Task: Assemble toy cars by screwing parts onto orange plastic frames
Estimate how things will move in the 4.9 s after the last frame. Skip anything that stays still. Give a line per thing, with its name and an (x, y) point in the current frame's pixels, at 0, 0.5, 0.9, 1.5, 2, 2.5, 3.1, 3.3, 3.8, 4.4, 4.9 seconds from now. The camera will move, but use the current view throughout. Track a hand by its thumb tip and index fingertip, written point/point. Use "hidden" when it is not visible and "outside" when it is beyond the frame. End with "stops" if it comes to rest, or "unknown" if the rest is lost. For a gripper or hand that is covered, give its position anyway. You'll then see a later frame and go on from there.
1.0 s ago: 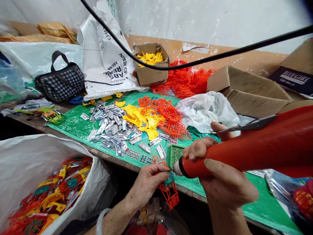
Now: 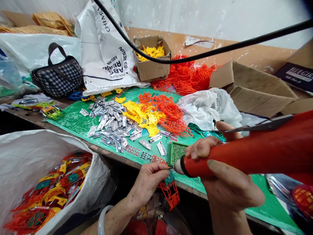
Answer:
red electric screwdriver: (254, 150) (261, 152) (265, 153) (266, 152) (268, 153) (269, 159) (260, 157) (260, 157) (259, 160) (263, 164) (246, 133)
orange toy car frame with teal insert: (168, 183) (168, 184) (169, 184) (169, 185) (170, 184) (170, 182) (169, 180) (169, 181) (168, 181) (168, 181) (158, 177)
left hand: (172, 172)/(172, 175) (173, 173)/(173, 178) (172, 173)/(173, 177) (173, 174)/(174, 179) (174, 174)/(175, 178) (176, 179)/(176, 169) (173, 179)/(175, 168) (173, 179)/(175, 167) (174, 180)/(175, 169) (172, 178)/(169, 161) (161, 168)/(160, 156)
right hand: (206, 160)/(221, 126) (207, 159)/(223, 127) (210, 161)/(224, 127) (208, 159)/(224, 127) (210, 161)/(226, 128) (207, 164)/(227, 131) (203, 165)/(219, 132) (201, 164)/(217, 131) (200, 165)/(216, 139) (201, 170)/(216, 139) (202, 140)/(208, 142)

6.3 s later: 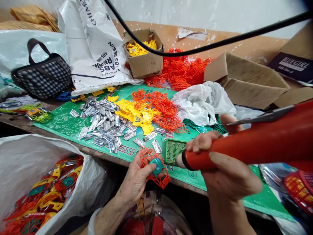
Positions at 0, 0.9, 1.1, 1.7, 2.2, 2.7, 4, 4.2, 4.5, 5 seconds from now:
red electric screwdriver: (254, 142) hidden hidden hidden (230, 127) (223, 127) hidden hidden hidden hidden
left hand: (159, 164)/(153, 152) (159, 161)/(154, 154) (159, 161)/(153, 153) (159, 160)/(154, 151) (156, 155)/(155, 146) stops
right hand: (210, 150)/(226, 118) (188, 156)/(205, 125) (189, 156)/(205, 127) (189, 157)/(206, 130) (189, 140)/(199, 128) (186, 139)/(194, 135) (182, 157)/(197, 123) (183, 158)/(198, 129) (183, 159)/(196, 133) (175, 165)/(190, 136)

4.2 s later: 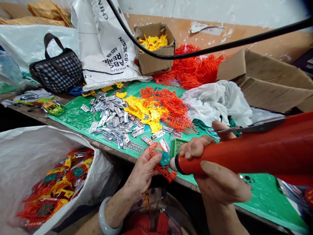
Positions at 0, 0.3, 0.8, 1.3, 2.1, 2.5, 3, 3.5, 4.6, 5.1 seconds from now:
red electric screwdriver: hidden hidden hidden hidden (242, 95) (291, 69) stops
orange toy car frame with teal insert: (162, 161) (163, 161) (162, 164) (162, 166) (139, 157) (143, 160) (143, 155) (148, 153) (154, 143) (156, 145)
left hand: (165, 153)/(164, 146) (165, 153)/(164, 147) (165, 154)/(164, 149) (162, 154)/(163, 147) (137, 152)/(141, 144) (141, 152)/(143, 144) (141, 146)/(142, 140) (144, 143)/(146, 137) (157, 158)/(162, 153) (152, 158)/(163, 156)
right hand: (200, 161)/(219, 130) (200, 161)/(217, 135) (191, 167)/(209, 137) (200, 160)/(215, 122) (213, 107)/(229, 104) (171, 145)/(161, 143) (162, 143)/(160, 147) (159, 149)/(154, 138) (162, 155)/(158, 150) (164, 161)/(159, 157)

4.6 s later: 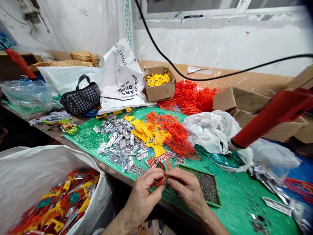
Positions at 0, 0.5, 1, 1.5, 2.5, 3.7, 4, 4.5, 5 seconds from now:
orange toy car frame with teal insert: (159, 168) (162, 170) (160, 171) (160, 170) (162, 169) (160, 170) (163, 171) (164, 171) (167, 174)
left hand: (162, 185)/(167, 180) (157, 185)/(168, 183) (161, 187)/(166, 183) (159, 187)/(168, 185) (156, 185)/(163, 178) (156, 187)/(164, 184) (156, 188)/(166, 187) (155, 192)/(167, 191) (158, 195)/(171, 193)
right hand: (167, 182)/(163, 176) (169, 189)/(165, 184) (169, 189)/(163, 185) (167, 188)/(163, 183) (169, 184)/(167, 179) (164, 187)/(166, 182) (166, 186)/(168, 184) (166, 185)/(170, 185) (167, 189)/(171, 186)

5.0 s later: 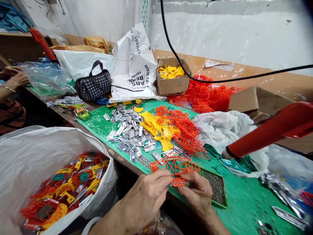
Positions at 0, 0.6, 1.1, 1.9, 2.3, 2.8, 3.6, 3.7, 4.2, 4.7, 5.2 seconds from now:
red electric screwdriver: (271, 131) (271, 131) (271, 131) (271, 131) (271, 131) (287, 125) (255, 150) (255, 150) (253, 150) (257, 150) (279, 148)
orange toy car frame with teal insert: (175, 168) (178, 168) (171, 166) (175, 175) (165, 182) (168, 186) (173, 181) (173, 180) (175, 181) stops
silver toy car side panel: hidden hidden hidden (172, 180) (166, 176) (171, 178) (176, 172) (176, 172) (178, 174) stops
left hand: (166, 187)/(178, 187) (167, 181)/(180, 180) (168, 182)/(172, 184) (173, 182)/(169, 193) (171, 173)/(169, 182) (178, 175)/(174, 183) (180, 169)/(180, 175) (180, 169)/(180, 176) (184, 171)/(180, 176) (184, 172)/(183, 177) (185, 173)/(185, 177)
right hand: (175, 183)/(179, 180) (176, 181)/(181, 179) (173, 179)/(175, 180) (169, 191)/(168, 163) (312, 158)/outside (236, 144)/(242, 123) (212, 155)/(216, 154) (212, 155)/(216, 155) (211, 155)/(215, 155) (213, 155)/(216, 155) (210, 155)/(214, 154)

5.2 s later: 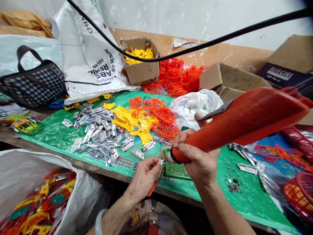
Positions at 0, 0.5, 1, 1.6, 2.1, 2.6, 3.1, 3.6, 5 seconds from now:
red electric screwdriver: (235, 124) (229, 124) (233, 122) (235, 123) (233, 128) (252, 127) (220, 132) (215, 133) (212, 129)
orange toy car frame with teal insert: (157, 176) (157, 176) (159, 170) (160, 170) (157, 179) (156, 172) (159, 167) (157, 168) (152, 174)
silver toy car side panel: (159, 166) (160, 165) (162, 165) (162, 166) (159, 167) (157, 164) (157, 159) (157, 161) (155, 165)
left hand: (165, 163)/(166, 166) (165, 163)/(165, 168) (166, 165)/(165, 168) (166, 166)/(166, 169) (165, 165)/(164, 169) (161, 159)/(161, 162) (161, 157)/(159, 160) (160, 159)/(158, 160) (161, 161)/(159, 160)
right hand: (180, 143)/(183, 141) (177, 145)/(180, 144) (179, 146)/(183, 144) (178, 146)/(182, 144) (172, 150)/(177, 143) (187, 144)/(195, 138) (180, 146)/(183, 144) (179, 146)/(182, 145) (167, 151)/(179, 124)

